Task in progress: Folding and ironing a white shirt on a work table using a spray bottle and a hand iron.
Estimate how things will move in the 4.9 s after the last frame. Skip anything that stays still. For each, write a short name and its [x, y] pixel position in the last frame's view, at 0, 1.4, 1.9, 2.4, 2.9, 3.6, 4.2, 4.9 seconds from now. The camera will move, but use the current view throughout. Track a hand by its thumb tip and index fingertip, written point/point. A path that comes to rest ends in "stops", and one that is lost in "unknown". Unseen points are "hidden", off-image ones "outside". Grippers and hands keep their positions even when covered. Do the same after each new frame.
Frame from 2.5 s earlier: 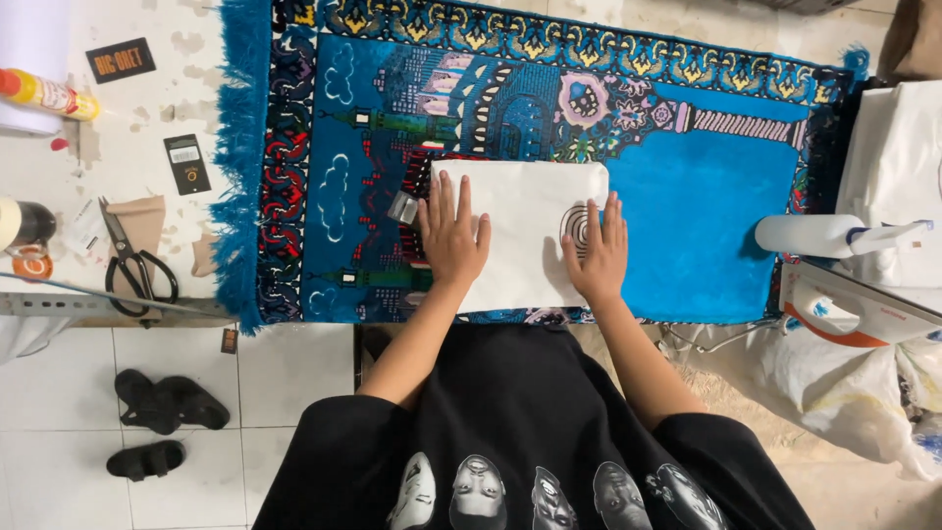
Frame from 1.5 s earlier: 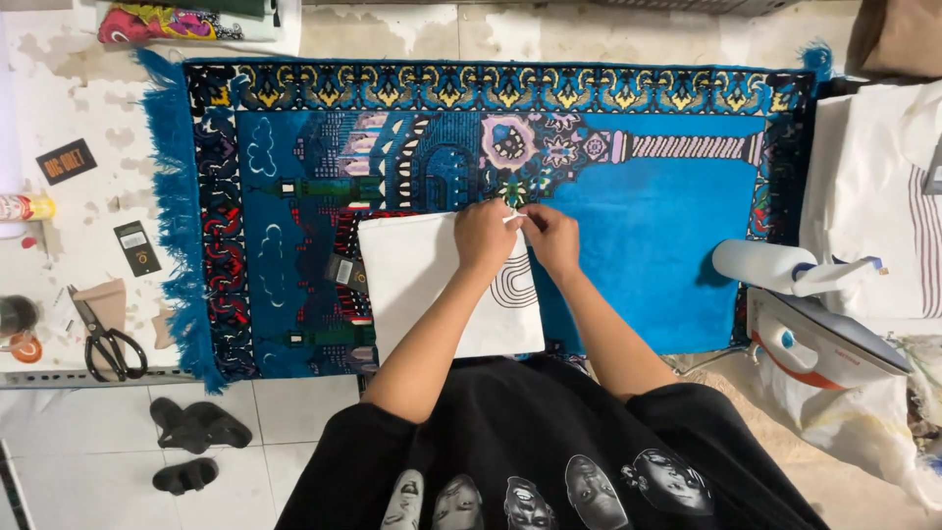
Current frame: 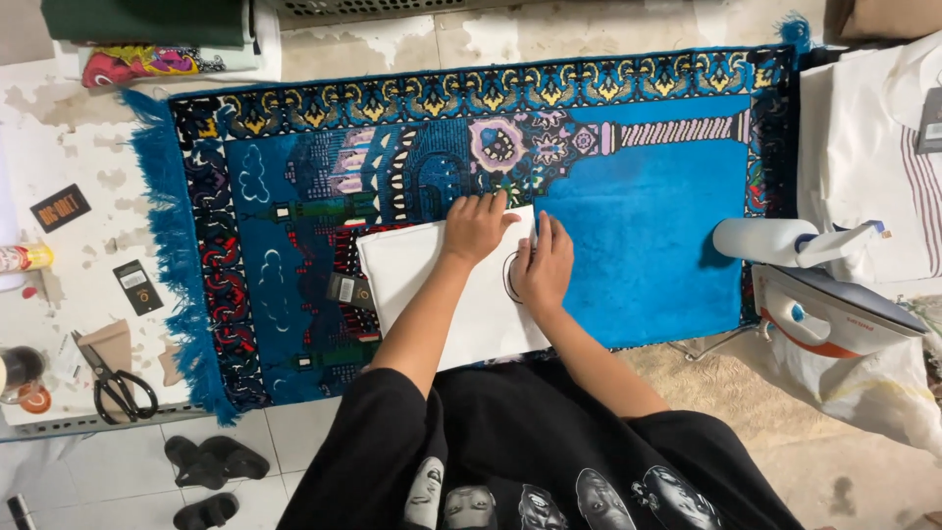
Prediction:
folded white shirt with dark red stripes: [453, 291] [458, 286] [503, 276] [549, 271] stops
left hand: [523, 219]/[502, 193] [397, 323]/[367, 303] [450, 311]/[421, 293] [522, 335]/[492, 306] [520, 282]/[486, 254] [540, 348]/[512, 318] [572, 328]/[564, 301] [538, 323]/[515, 293]
right hand: [524, 240]/[543, 212] [533, 282]/[555, 271] [574, 261]/[592, 262] [578, 295]/[584, 257] [577, 254]/[590, 210] [668, 324]/[684, 304] [810, 327]/[830, 326] [843, 365]/[903, 338]

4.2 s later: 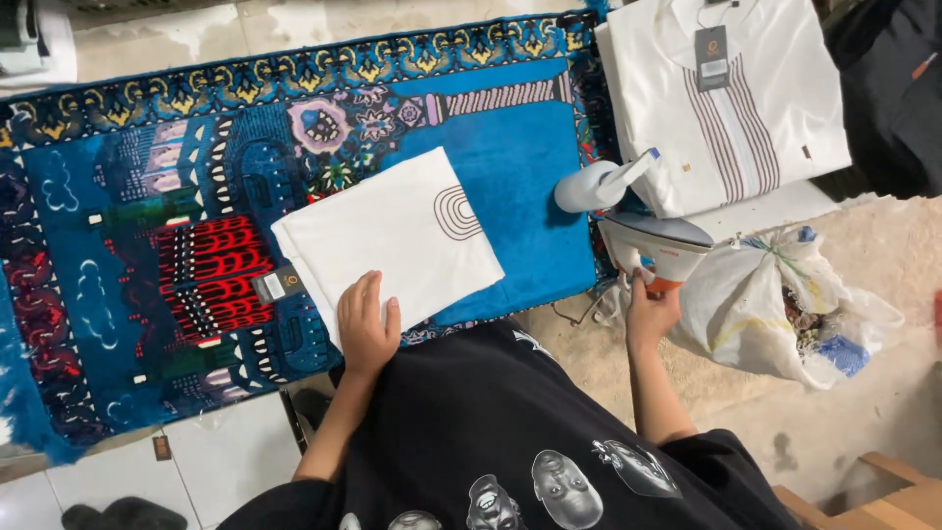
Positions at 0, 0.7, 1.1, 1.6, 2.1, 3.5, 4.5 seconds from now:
white spray bottle with blue nozzle: [601, 184] [601, 184] [600, 180] [505, 212] [444, 379] [413, 375] [400, 348]
left hand: [395, 300]/[381, 274] [370, 302]/[338, 274] [368, 303]/[330, 273] [337, 319]/[321, 290] [300, 230]/[300, 222] [216, 329]/[199, 300] [218, 330]/[199, 300]
right hand: [640, 273]/[658, 270] [668, 304]/[708, 267] [553, 185]/[643, 155] [472, 219]/[494, 190] [391, 399]/[399, 331] [367, 388]/[379, 360] [357, 340]/[365, 319]

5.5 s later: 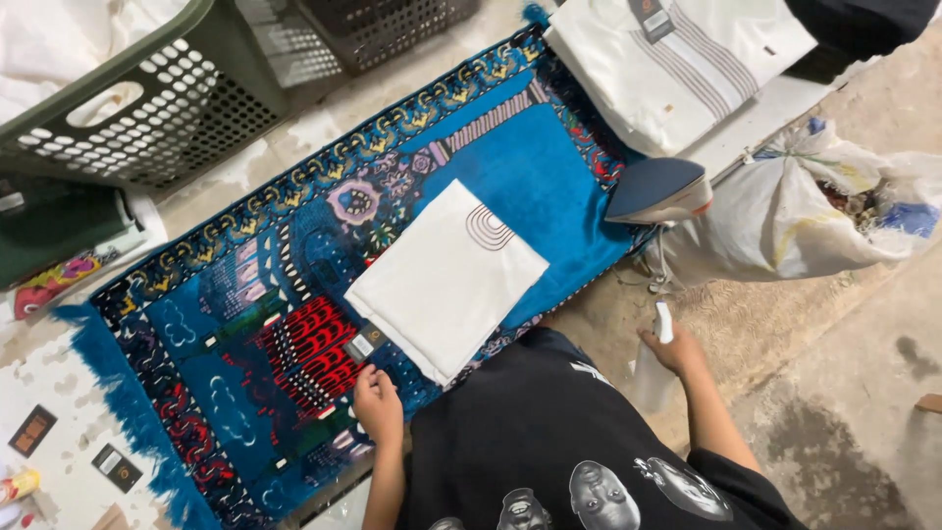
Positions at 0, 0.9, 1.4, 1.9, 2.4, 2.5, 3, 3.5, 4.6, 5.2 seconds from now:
white spray bottle with blue nozzle: [656, 358] [740, 130] stops
white iron with orange handle: [661, 193] [661, 193] [652, 210] [427, 348] [409, 357] [429, 376] [372, 314] [419, 350] [445, 254] [388, 316]
left hand: [378, 373]/[373, 365] [446, 373]/[431, 384] [444, 369]/[445, 370] [458, 368]/[455, 363] [460, 385]/[458, 377] [442, 396]/[443, 387] [401, 416]/[405, 410] [386, 391]/[389, 385] [382, 345]/[368, 320] [382, 347]/[357, 320]
right hand: [641, 329]/[655, 338] [754, 160]/[775, 161] [661, 228]/[677, 219] [438, 338]/[433, 317] [424, 352]/[426, 329] [451, 376]/[450, 350] [381, 311]/[393, 294] [439, 356]/[448, 333] [455, 249]/[471, 240] [396, 313]/[414, 300]

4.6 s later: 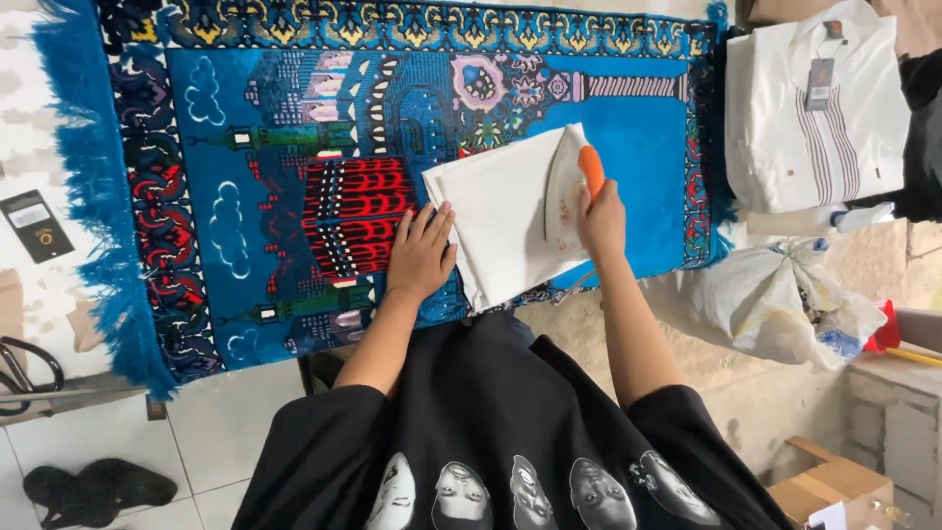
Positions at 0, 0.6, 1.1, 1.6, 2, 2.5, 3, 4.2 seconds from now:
white iron with orange handle: [574, 188] [490, 219] [531, 183] [517, 242] [589, 254] [542, 243] [530, 184] [645, 253]
left hand: [455, 244]/[454, 210] [453, 245]/[451, 205] [449, 246]/[439, 207] [458, 247]/[444, 201] [462, 245]/[455, 204] [452, 241]/[441, 200] [447, 245]/[428, 202] [454, 247]/[433, 207]
right hand: [580, 189]/[595, 189] [492, 220]/[509, 216] [531, 181]/[543, 182] [523, 248]/[539, 244] [587, 251]/[592, 259] [545, 251]/[561, 251] [530, 183]/[545, 177] [649, 241]/[663, 255]

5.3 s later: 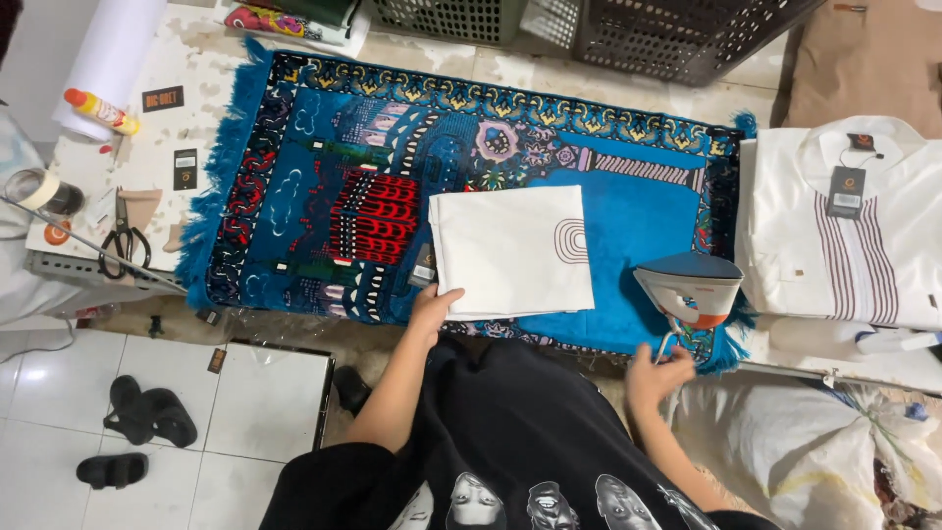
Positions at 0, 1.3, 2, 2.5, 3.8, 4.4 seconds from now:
folded white shirt with dark red stripes: [511, 252] [470, 291] [487, 239] stops
white spray bottle with blue nozzle: [854, 340] [854, 340] [854, 340] [854, 340] [854, 340] [753, 403]
left hand: [467, 290]/[453, 286] [376, 269]/[383, 261] [404, 288]/[379, 271] [395, 263]/[390, 260] [486, 316]/[486, 279] [417, 325]/[401, 301]
right hand: [643, 351]/[673, 348] [552, 297]/[548, 278] [515, 315]/[529, 283] [531, 324]/[543, 293] [793, 371]/[853, 392] [763, 385]/[774, 377]

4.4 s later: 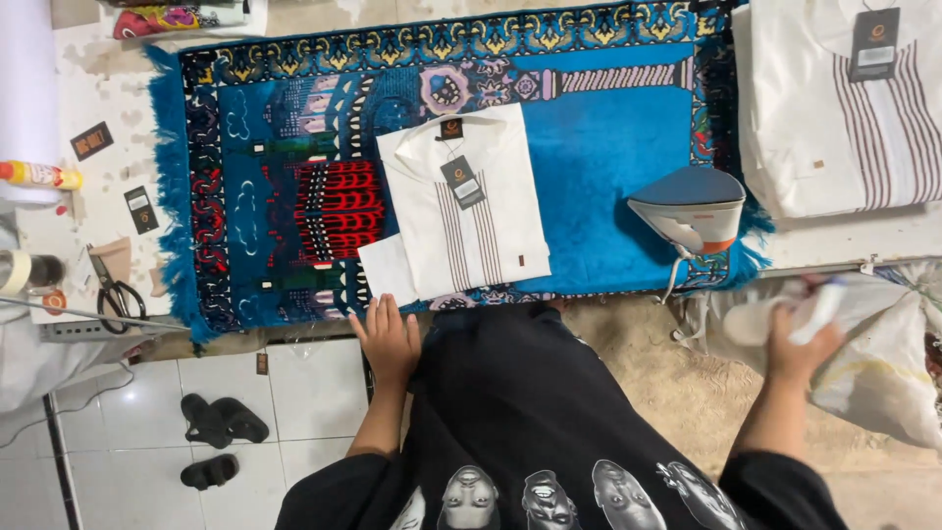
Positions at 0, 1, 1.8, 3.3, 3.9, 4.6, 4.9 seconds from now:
white spray bottle with blue nozzle: [780, 318] [462, 329] [503, 364] [868, 231] [832, 240] stops
white iron with orange handle: [690, 211] [690, 211] [690, 211] [690, 211] [690, 207] [407, 259] [382, 208]
left hand: [411, 317]/[390, 297] [401, 143]/[402, 151] [491, 155]/[484, 154] [395, 284]/[350, 260] [395, 283]/[353, 260] [365, 281]/[361, 255] [366, 186]/[370, 167]
right hand: [789, 301]/[801, 289] [438, 310]/[447, 295] [483, 343]/[489, 337] [878, 203]/[909, 227] [684, 228]/[709, 209] [409, 267]/[430, 254] [379, 211]/[401, 208]

